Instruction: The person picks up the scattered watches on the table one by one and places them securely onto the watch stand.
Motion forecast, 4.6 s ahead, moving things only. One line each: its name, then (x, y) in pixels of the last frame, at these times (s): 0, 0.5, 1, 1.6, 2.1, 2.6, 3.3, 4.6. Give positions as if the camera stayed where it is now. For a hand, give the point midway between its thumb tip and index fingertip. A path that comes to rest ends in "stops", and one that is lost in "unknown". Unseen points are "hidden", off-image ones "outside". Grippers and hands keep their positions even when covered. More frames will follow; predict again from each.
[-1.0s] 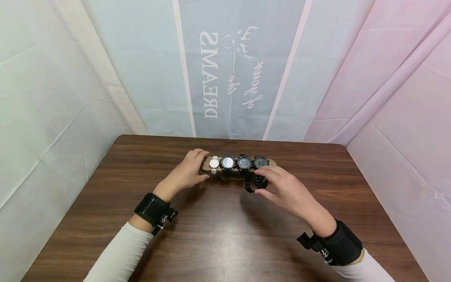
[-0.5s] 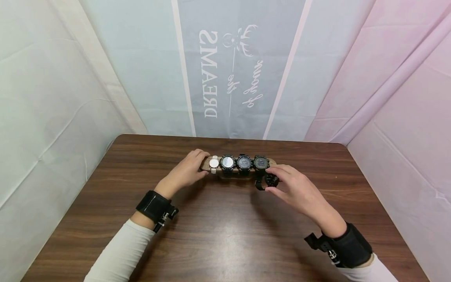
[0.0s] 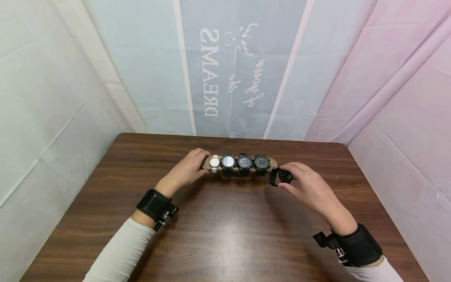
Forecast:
black wristwatch with dark dial: (281, 177) (289, 174) (282, 166) (277, 164) (275, 164) (275, 164) (273, 164) (271, 163)
right hand: (285, 178) (292, 174) (284, 167) (277, 167) (277, 167) (278, 166) (276, 165) (274, 164)

